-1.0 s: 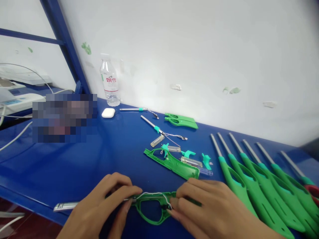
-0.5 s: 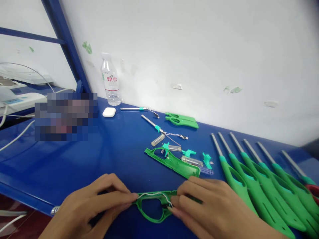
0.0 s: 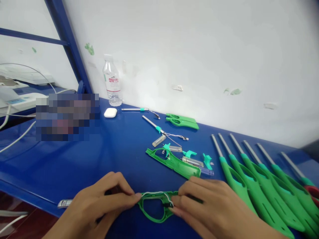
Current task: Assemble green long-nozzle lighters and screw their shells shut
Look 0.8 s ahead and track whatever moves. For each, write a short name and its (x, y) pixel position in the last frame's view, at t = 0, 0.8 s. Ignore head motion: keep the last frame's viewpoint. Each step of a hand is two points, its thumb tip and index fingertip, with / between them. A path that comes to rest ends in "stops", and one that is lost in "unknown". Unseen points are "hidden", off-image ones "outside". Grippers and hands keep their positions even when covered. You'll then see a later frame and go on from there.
right hand: (175, 208)/(175, 212) (183, 194)/(171, 195)

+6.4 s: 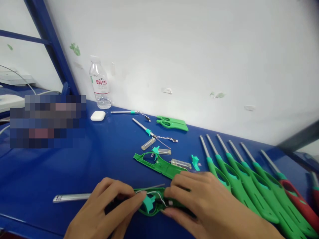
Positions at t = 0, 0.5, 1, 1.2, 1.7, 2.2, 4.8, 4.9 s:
open green lighter shell with metal nozzle: (154, 199) (153, 200) (150, 203) stops
right hand: (163, 205)/(167, 204) (163, 204)/(164, 207) (160, 207)/(159, 205) (160, 204)/(159, 205) (154, 214)/(158, 216) (156, 213)/(162, 211) (158, 209)/(166, 216) (157, 211)/(167, 216)

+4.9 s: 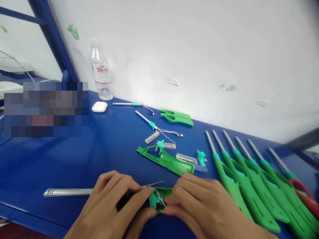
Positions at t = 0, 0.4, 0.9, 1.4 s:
right hand: (164, 207)/(173, 212) (162, 211)/(171, 210) (169, 194)/(157, 183) (169, 196)/(153, 186)

